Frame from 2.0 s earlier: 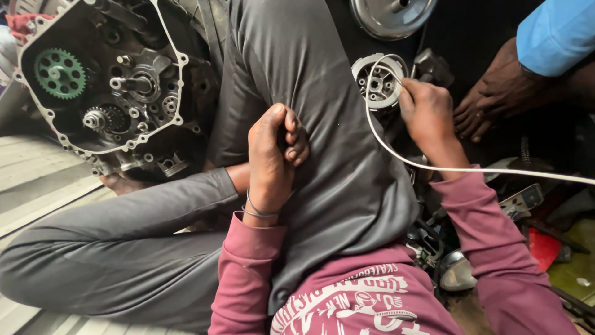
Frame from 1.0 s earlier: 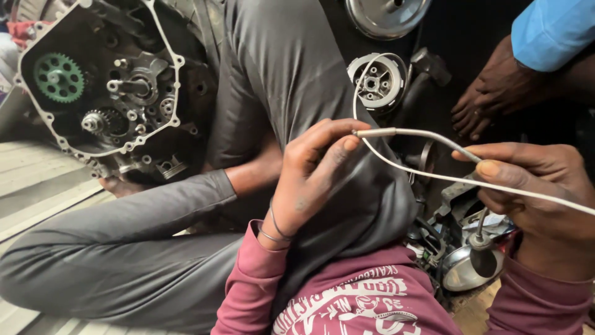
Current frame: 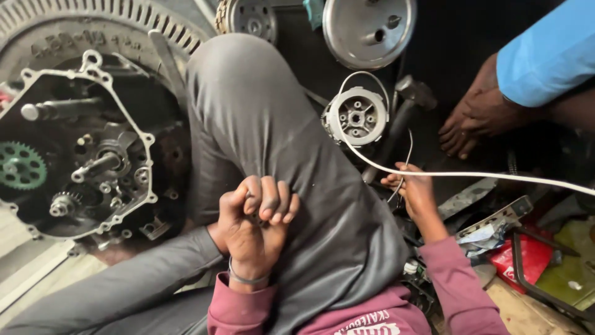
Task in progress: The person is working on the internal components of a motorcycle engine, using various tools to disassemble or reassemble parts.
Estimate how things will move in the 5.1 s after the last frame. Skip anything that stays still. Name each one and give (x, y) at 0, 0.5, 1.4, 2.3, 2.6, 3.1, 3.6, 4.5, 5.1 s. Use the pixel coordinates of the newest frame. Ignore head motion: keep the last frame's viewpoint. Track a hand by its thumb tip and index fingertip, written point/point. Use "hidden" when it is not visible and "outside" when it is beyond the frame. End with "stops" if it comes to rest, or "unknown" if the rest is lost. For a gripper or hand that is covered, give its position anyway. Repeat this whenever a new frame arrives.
flexible magnetic pickup tool: (405, 169) (339, 181) hidden hidden hidden hidden hidden hidden hidden
round metal star cam with holes: hidden (223, 237) hidden (175, 229) (171, 227) (168, 228) (162, 227) (178, 218) (160, 235)
small steel pin: hidden hidden hidden hidden hidden (193, 208) (185, 201) (178, 209) (173, 214)
left hand: (241, 187)/(247, 211) (212, 206)/(227, 221) (191, 254)/(172, 245) (171, 237)/(166, 209) (167, 239)/(162, 212) (168, 238)/(160, 214) (167, 238)/(155, 222) (162, 241)/(146, 224) (158, 244)/(153, 221)
right hand: (403, 165)/(397, 165) (314, 204)/(298, 197) (181, 214)/(179, 237) (242, 189)/(237, 183) (237, 191)/(236, 196) (193, 203)/(193, 203) (182, 199)/(193, 196) (189, 189)/(191, 198) (172, 205)/(175, 210)

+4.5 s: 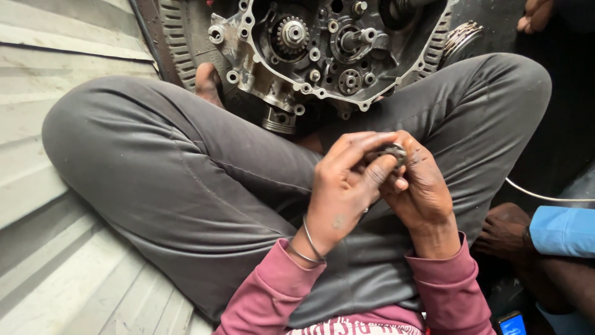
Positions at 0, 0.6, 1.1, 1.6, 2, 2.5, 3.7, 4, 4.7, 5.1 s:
round metal star cam with holes: (393, 154) (392, 157) (382, 146) (376, 146) (362, 145) (373, 150) (353, 134) (358, 137) stops
small steel pin: (397, 146) (400, 149) (424, 159) (402, 155) (389, 160) hidden (378, 141) (370, 148) (368, 149) hidden
left hand: (393, 164)/(392, 137) (384, 163)/(392, 140) (369, 145)/(378, 130) (369, 143)/(374, 125) (349, 135)/(366, 121) (360, 144)/(376, 126) (338, 132)/(347, 114) (343, 133)/(351, 117) stops
right hand: (414, 141)/(388, 143) (433, 149)/(402, 147) (433, 163)/(427, 144) (413, 154)/(402, 148) (402, 158)/(393, 156) (389, 158)/(382, 147) (389, 146)/(383, 132) (377, 149)/(374, 142) (376, 152)/(379, 140) (375, 145)/(369, 137)

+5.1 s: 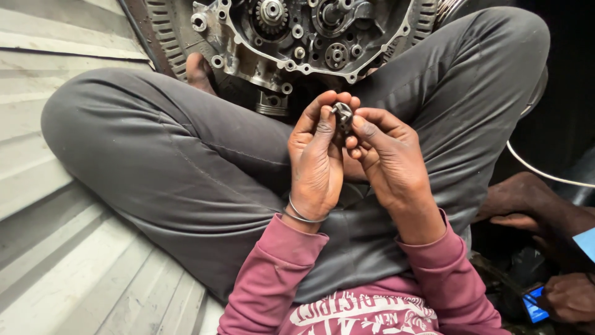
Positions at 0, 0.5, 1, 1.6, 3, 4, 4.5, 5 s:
round metal star cam with holes: (342, 116) (338, 111) (344, 112) (360, 104) (352, 45) (347, 38) (346, 28) (345, 30)
left hand: (326, 111)/(335, 96) (323, 109)/(332, 91) (332, 107)/(336, 93) (348, 108)/(351, 91) (349, 38)/(349, 34) (337, 29)/(340, 21) (335, 20)/(337, 9) (335, 21)/(339, 12)
right hand: (362, 120)/(356, 113) (356, 124)/(346, 112) (356, 123)/(353, 106) (374, 114)/(370, 95) (370, 48)/(358, 29) (378, 36)/(373, 27) (359, 42)/(368, 42) (425, 14)/(421, 17)

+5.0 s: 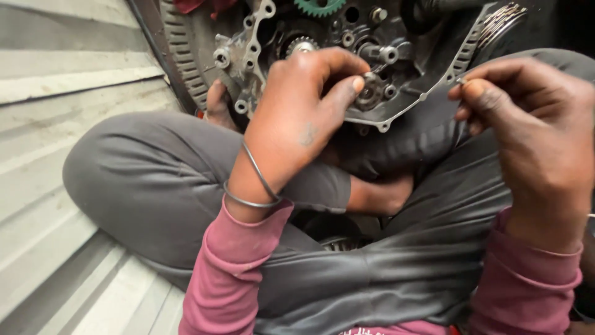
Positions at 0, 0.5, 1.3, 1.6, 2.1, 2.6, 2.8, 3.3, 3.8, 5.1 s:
round metal star cam with holes: (369, 90) (378, 102) (371, 107) (369, 108) (369, 107) (369, 107) (370, 104) (370, 102) (373, 101) (381, 107)
small steel pin: (460, 82) (420, 93) (445, 107) (441, 108) (429, 109) (433, 105) (437, 100) (381, 94) hidden hidden
left hand: (358, 81)/(363, 68) (364, 95)/(364, 97) (352, 107)/(361, 99) (346, 112)/(355, 104) (357, 103)/(358, 98) (352, 105)/(357, 100) (365, 107)/(358, 101) (354, 104)/(357, 100) (353, 101)/(355, 98) (383, 103)/(362, 98)
right hand: (471, 78)/(464, 78) (439, 93)/(432, 87) (461, 104)/(454, 97) (457, 106)/(452, 98) (444, 106)/(439, 99) (447, 104)/(443, 96) (448, 99)/(444, 92) (396, 99)/(392, 87) (391, 110)/(377, 94) (484, 133)/(484, 133)

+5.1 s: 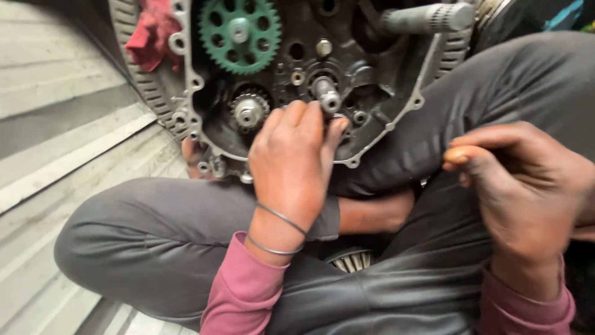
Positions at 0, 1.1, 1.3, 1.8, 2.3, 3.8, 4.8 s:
round metal star cam with holes: (342, 128) (338, 132) (340, 132) (342, 134) (344, 133) (337, 133) (327, 135)
left hand: (343, 123)/(319, 122) (326, 132)/(318, 127) (319, 132)/(319, 129) (321, 126)/(319, 124) (319, 123)/(320, 121) (314, 123)/(313, 117) (303, 132)/(307, 131)
right hand: (462, 142)/(462, 141) (359, 136)/(352, 133) (360, 134)/(360, 136) (355, 141)/(358, 132) (361, 135)/(363, 125) (360, 118)/(377, 114) (345, 124)/(355, 116)

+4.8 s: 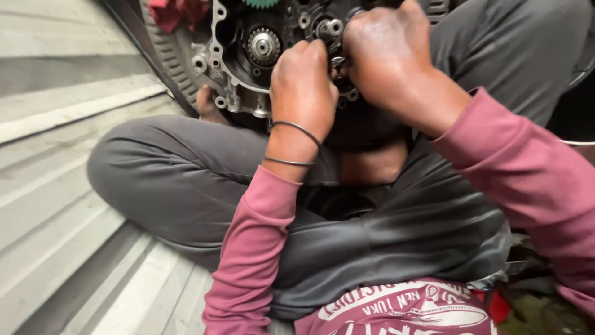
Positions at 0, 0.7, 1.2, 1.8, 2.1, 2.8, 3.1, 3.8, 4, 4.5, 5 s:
round metal star cam with holes: (338, 69) (373, 60) (374, 62) (374, 64) (359, 77) (371, 76) (366, 74) (366, 74) (366, 74) hidden hidden
steel-headed hammer: hidden (556, 153) (569, 162) (587, 174) (584, 130) stops
long metal socket wrench: hidden hidden hidden hidden (504, 140) (527, 137) (548, 141) (489, 141) hidden hidden hidden
teal plastic packet: outside outside outside outside outside outside outside outside outside (532, 11) outside
left hand: (316, 66)/(320, 63) (368, 76)/(360, 62) (353, 68)/(330, 30) (365, 74)/(356, 59) (348, 78)/(340, 67) (363, 74)/(355, 65) (349, 68)/(338, 56) outside outside (525, 3)/(560, 4) outside
right hand: (354, 64)/(364, 55) (492, 218)/(489, 213) (504, 174)/(507, 172) (559, 163)/(558, 167) (525, 128)/(536, 138) (524, 136)/(537, 141) (538, 140)/(556, 139) (497, 134)/(541, 142) (506, 133)/(538, 140) (511, 126)/(543, 136) (522, 117)/(563, 129)

